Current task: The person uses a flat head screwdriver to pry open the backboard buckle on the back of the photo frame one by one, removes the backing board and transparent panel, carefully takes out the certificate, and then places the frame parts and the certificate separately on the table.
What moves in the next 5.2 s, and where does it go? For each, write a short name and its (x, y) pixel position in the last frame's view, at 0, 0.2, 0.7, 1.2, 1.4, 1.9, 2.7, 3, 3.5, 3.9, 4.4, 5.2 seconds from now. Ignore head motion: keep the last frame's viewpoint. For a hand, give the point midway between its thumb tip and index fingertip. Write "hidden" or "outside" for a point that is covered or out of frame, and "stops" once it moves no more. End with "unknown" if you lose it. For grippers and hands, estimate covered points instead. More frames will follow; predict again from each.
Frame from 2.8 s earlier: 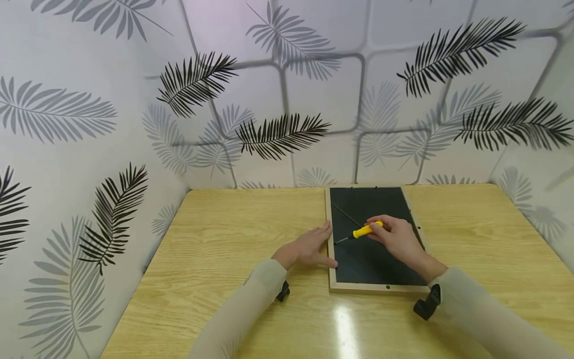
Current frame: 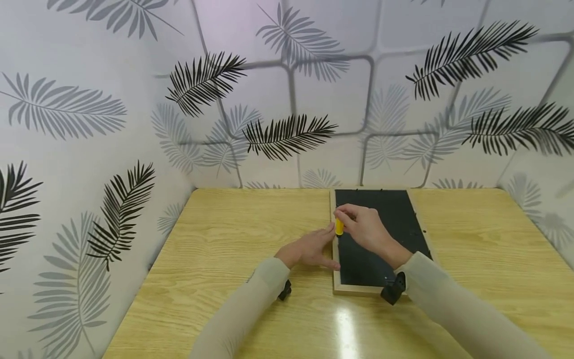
yellow-handled screwdriver: (339, 229) (343, 229) (352, 231) (393, 221) (426, 232) (458, 265) (434, 268) (430, 268) (425, 268) (422, 259) stops
black backing board: (380, 236) (380, 236) (380, 236) (380, 236) (380, 236) (380, 236) (380, 236) (380, 236) (380, 236) (380, 236) (352, 250) (347, 251)
wooden photo frame: (379, 239) (379, 240) (380, 240) (383, 241) (380, 242) (367, 246) (348, 251) stops
right hand: (332, 212) (336, 211) (346, 214) (392, 196) (423, 207) (445, 236) (412, 243) (410, 243) (408, 245) (404, 238) (351, 240) (343, 239)

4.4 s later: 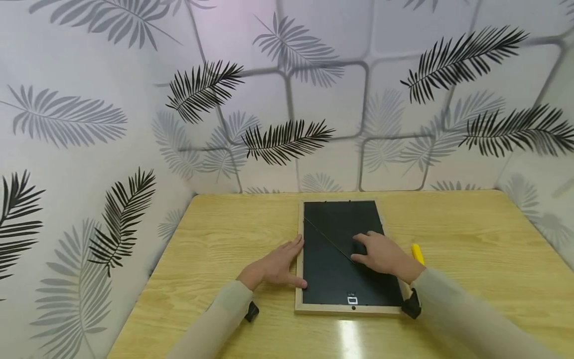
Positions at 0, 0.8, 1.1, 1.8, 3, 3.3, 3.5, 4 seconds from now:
black backing board: (346, 251) (342, 252) (343, 252) (349, 256) (368, 259) (383, 256) (390, 252) (382, 245)
right hand: (350, 243) (342, 241) (342, 240) (348, 243) (395, 241) (407, 238) (417, 234) (414, 237)

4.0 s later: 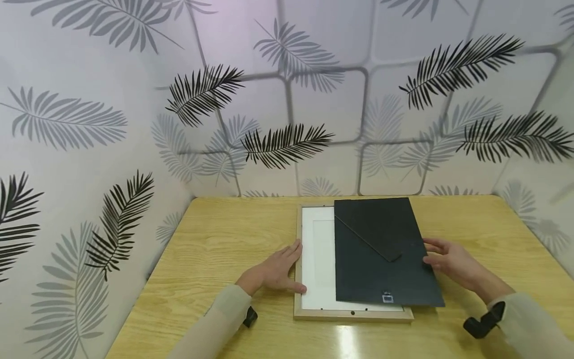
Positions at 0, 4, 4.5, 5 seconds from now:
black backing board: (382, 249) hidden hidden (433, 235)

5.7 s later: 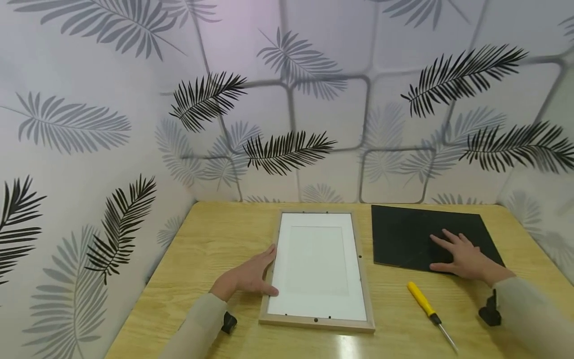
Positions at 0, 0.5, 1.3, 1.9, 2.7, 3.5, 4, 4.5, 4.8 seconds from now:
black backing board: (433, 237) (434, 238) (455, 234) (459, 233) stops
right hand: (420, 245) (420, 250) (447, 247) (453, 245) (369, 255) (357, 268) (359, 268) (354, 265) (356, 263)

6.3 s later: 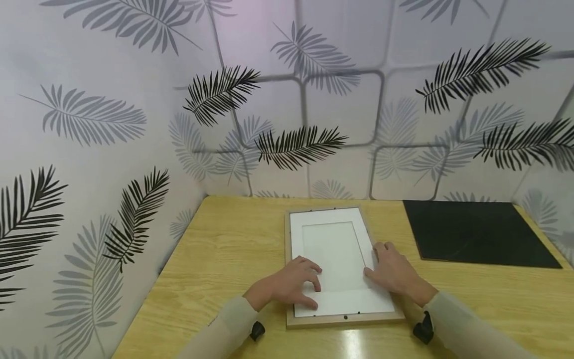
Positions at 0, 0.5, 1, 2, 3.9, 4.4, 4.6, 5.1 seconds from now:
wooden photo frame: (335, 261) (334, 262) (334, 262) (316, 266) (317, 278) (316, 280) (316, 282) (324, 291)
white mat board: (334, 258) (334, 257) (343, 251) (427, 241) (421, 245) (416, 250) (416, 247) (406, 245)
left hand: (317, 290) (315, 291) (308, 256) (276, 247) (275, 248) (266, 239) (264, 238) (263, 245)
right hand: (365, 252) (368, 253) (374, 246) (452, 248) (463, 243) (461, 243) (459, 241) (455, 241)

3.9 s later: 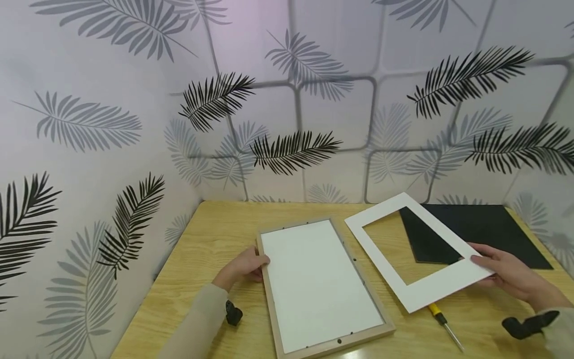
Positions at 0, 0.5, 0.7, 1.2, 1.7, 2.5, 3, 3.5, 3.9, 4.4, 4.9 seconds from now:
wooden photo frame: (313, 281) (312, 284) (312, 286) (320, 295) (317, 301) (317, 300) (319, 291) (320, 292) (320, 294) (330, 285) (339, 277)
white mat board: (415, 247) (410, 252) (410, 250) (400, 247) (392, 250) (368, 240) (350, 234) (351, 232) (351, 231) (351, 226) (351, 226)
left hand: (271, 252) (262, 243) (260, 242) (259, 249) (261, 253) (268, 253) (264, 253) (269, 253) (268, 252) (272, 250) (281, 255)
right hand: (456, 245) (454, 245) (453, 243) (449, 243) (442, 236) (416, 226) (392, 223) unknown

